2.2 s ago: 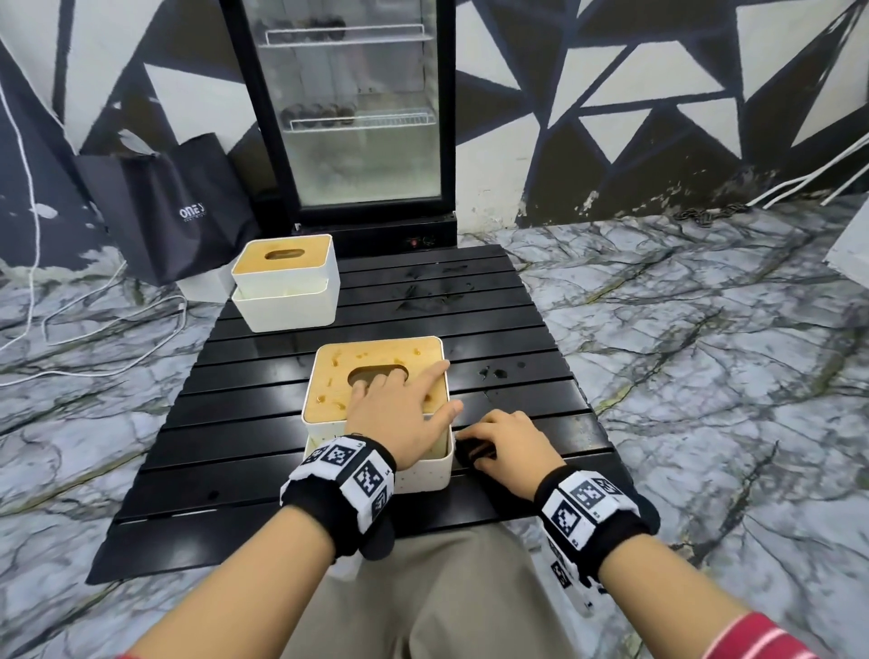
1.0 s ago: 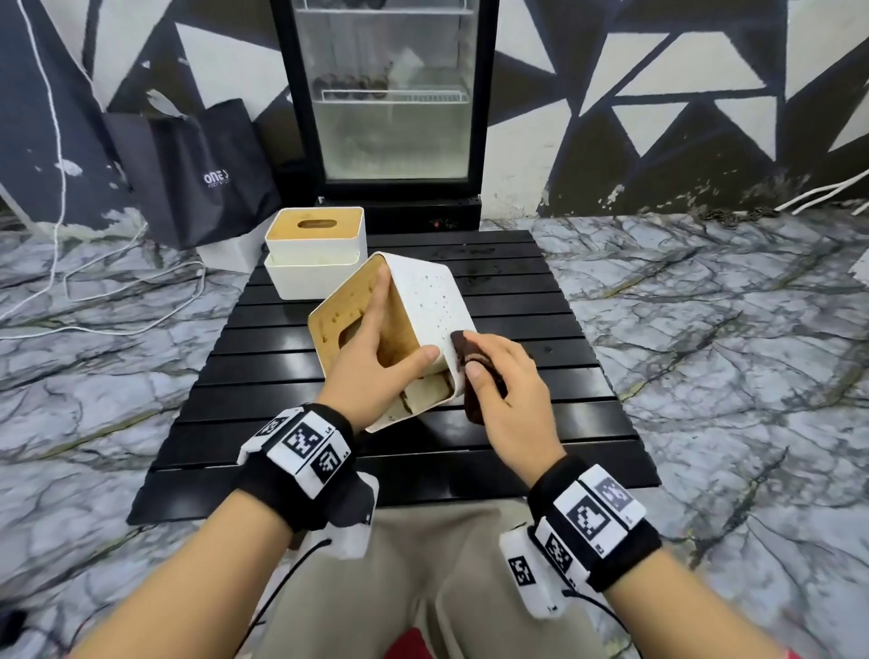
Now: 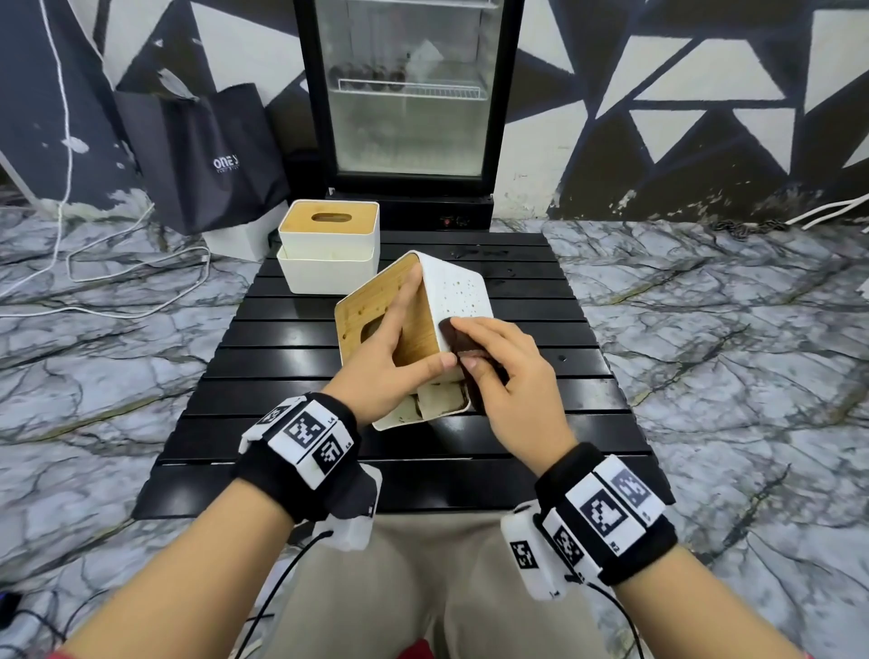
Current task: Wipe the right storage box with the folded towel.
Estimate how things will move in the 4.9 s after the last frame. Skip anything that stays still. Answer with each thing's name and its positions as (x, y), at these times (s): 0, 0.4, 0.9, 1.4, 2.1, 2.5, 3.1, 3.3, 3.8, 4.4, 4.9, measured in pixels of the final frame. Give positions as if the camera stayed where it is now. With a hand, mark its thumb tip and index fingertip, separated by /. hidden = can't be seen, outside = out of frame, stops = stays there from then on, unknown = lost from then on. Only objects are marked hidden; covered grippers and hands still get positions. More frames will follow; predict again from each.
folded dark brown towel: (466, 351) (458, 350) (460, 342) (467, 352) (481, 357) (487, 347) (478, 314) (493, 316) (472, 328) (456, 302) (461, 285)
left hand: (457, 355)/(419, 262) (453, 359)/(415, 264) (457, 362)/(421, 266) (451, 361)/(414, 263) (439, 344)/(408, 260) (448, 350)/(420, 261) (455, 353)/(430, 268) (454, 350)/(434, 266) (461, 349)/(439, 263) (461, 352)/(434, 262) (455, 348)/(426, 261)
right hand: (468, 356)/(452, 321) (463, 353)/(443, 316) (467, 344)/(452, 305) (473, 356)/(458, 318) (486, 361)/(473, 323) (491, 349)/(484, 311) (490, 326)/(478, 283) (502, 324)/(494, 280) (478, 338)/(467, 289) (469, 311)/(455, 263) (468, 296)/(454, 250)

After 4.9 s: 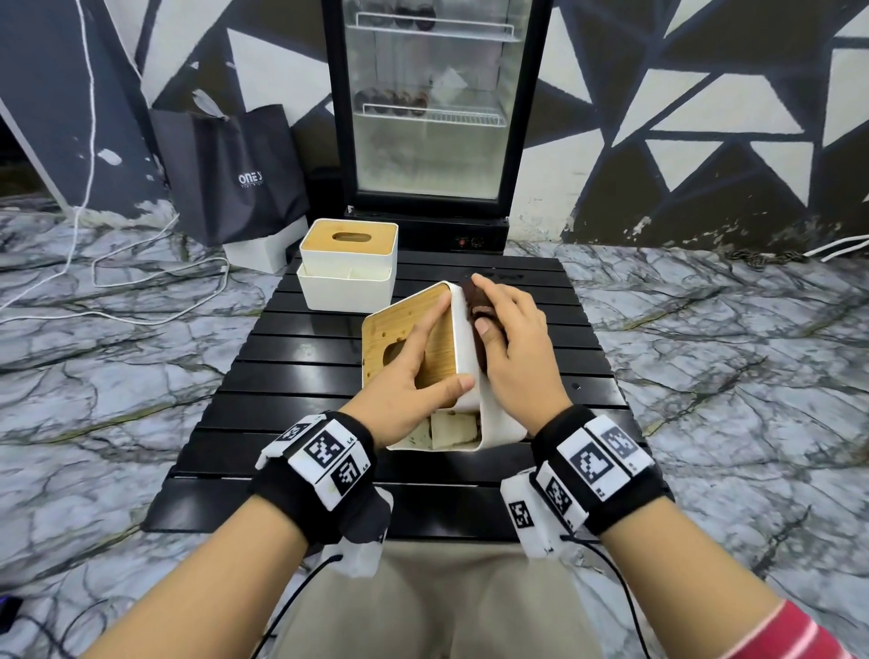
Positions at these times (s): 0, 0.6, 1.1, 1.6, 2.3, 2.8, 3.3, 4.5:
folded dark brown towel: (479, 312) (491, 365) (479, 373) (466, 363) (462, 345) (467, 319) (494, 315) (468, 310)
left hand: (473, 376)/(447, 288) (461, 366)/(419, 283) (473, 363)/(432, 279) (461, 372)/(433, 288) (464, 381)/(440, 292) (477, 382)/(450, 289) (457, 376)/(439, 292) (462, 371)/(448, 291)
right hand: (486, 323)/(474, 278) (500, 379)/(489, 333) (487, 392)/(478, 346) (477, 377)/(464, 332) (471, 360)/(458, 313) (478, 339)/(466, 289) (503, 329)/(495, 286) (482, 326)/(463, 279)

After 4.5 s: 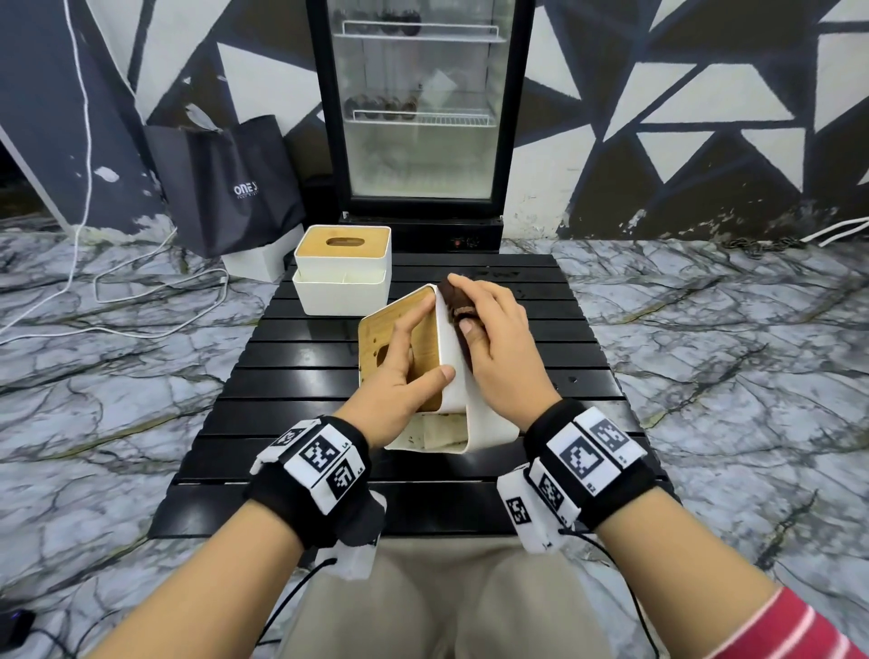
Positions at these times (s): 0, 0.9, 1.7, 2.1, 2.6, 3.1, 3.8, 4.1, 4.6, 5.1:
white storage box with wooden lid: (434, 368) (437, 385) (430, 357) (431, 355) (429, 354) (439, 353) (442, 352) (441, 352) (431, 358) (433, 360)
folded dark brown towel: (458, 307) (513, 375) (501, 378) (490, 376) (475, 366) (480, 373) (461, 357) (464, 340) (456, 335) (459, 319)
left hand: (453, 367)/(436, 289) (439, 429)/(439, 340) (461, 388)/(419, 308) (452, 389)/(419, 311) (443, 382)/(416, 308) (456, 381)/(424, 302) (460, 389)/(435, 304) (452, 379)/(433, 301) (457, 373)/(415, 290) (442, 383)/(415, 300)
right hand: (472, 322)/(451, 277) (515, 367)/(498, 327) (501, 370)/(492, 336) (488, 375)/(478, 342) (472, 364)/(461, 332) (479, 375)/(468, 342) (465, 360)/(451, 325) (467, 346)/(455, 311) (465, 345)/(451, 309) (469, 330)/(453, 294)

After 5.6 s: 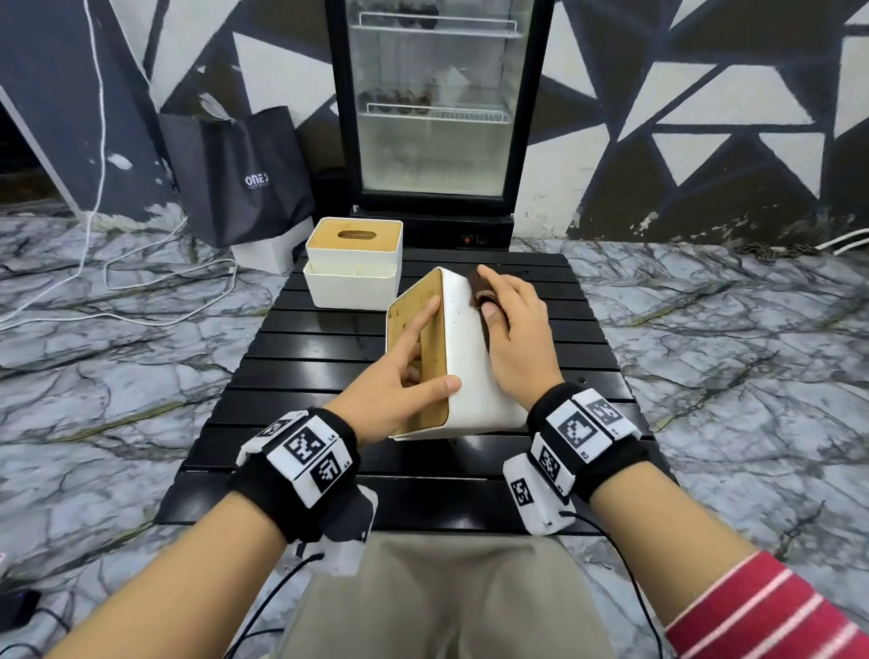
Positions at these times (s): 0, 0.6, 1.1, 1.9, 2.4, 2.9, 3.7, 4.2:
folded dark brown towel: (482, 295) (457, 315) (462, 301) (478, 288) (488, 340) (485, 349) (492, 341) (479, 330)
right hand: (493, 305)/(480, 269) (469, 331)/(456, 288) (472, 318)/(461, 275) (484, 301)/(474, 264) (495, 356)/(489, 315) (490, 369)/(484, 325) (490, 347)/(484, 314) (486, 343)/(478, 304)

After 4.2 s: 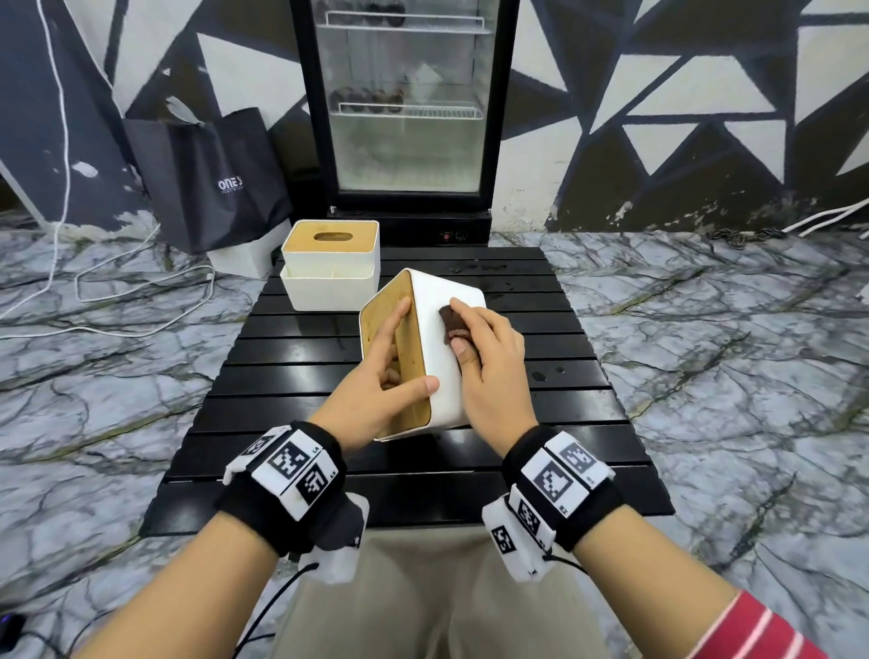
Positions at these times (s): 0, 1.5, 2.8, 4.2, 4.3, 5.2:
white storage box with wooden lid: (424, 353) (434, 401) (428, 363) stops
folded dark brown towel: (454, 326) (493, 329) (463, 349) (455, 308) (453, 308) (460, 350)
left hand: (437, 380)/(410, 295) (432, 392)/(428, 310) (468, 387)/(427, 304) (466, 393)/(437, 306) (467, 392)/(437, 305) (453, 385)/(424, 303)
right hand: (461, 339)/(451, 301) (494, 326)/(473, 293) (471, 358)/(457, 323) (462, 317)/(446, 283) (463, 318)/(448, 283) (471, 359)/(456, 324)

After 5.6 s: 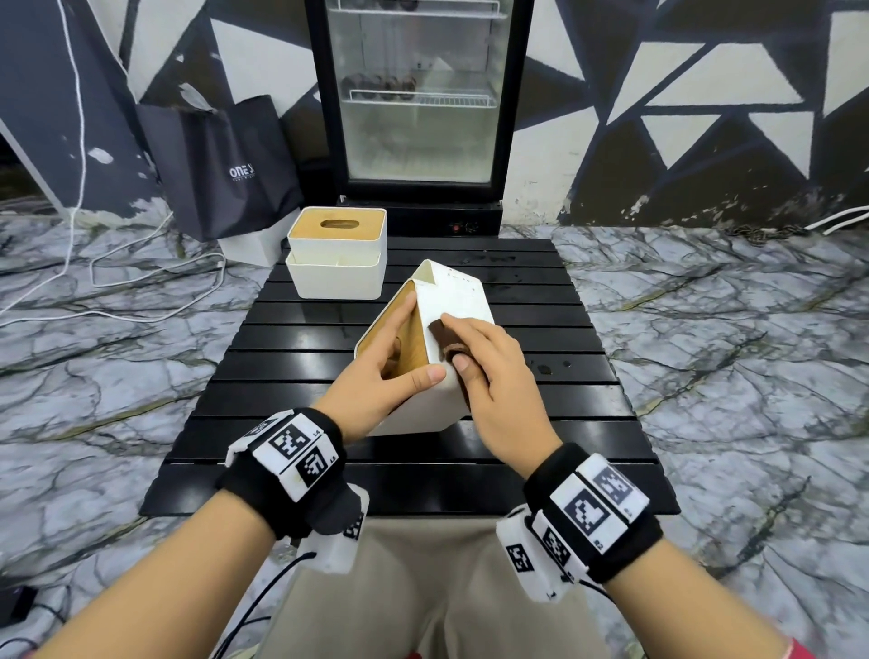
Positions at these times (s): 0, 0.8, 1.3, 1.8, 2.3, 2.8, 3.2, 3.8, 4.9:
white storage box with wooden lid: (425, 349) (424, 350) (436, 350) (436, 350) (439, 352) (442, 351) (443, 349) (434, 349) (430, 351)
folded dark brown towel: (448, 342) (443, 325) (459, 346) (456, 329) (470, 293) (472, 284) (478, 279) (461, 337) (433, 342)
left hand: (448, 370)/(416, 292) (431, 370)/(415, 291) (439, 365)/(427, 291) (430, 366)/(422, 295) (428, 372)/(423, 300) (435, 372)/(427, 297) (436, 368)/(429, 293) stops
right hand: (461, 357)/(445, 318) (455, 340)/(442, 304) (470, 360)/(454, 321) (471, 342)/(455, 305) (485, 309)/(470, 270) (486, 304)/(472, 265) (486, 290)/(471, 253) (473, 354)/(460, 314) (449, 356)/(432, 314)

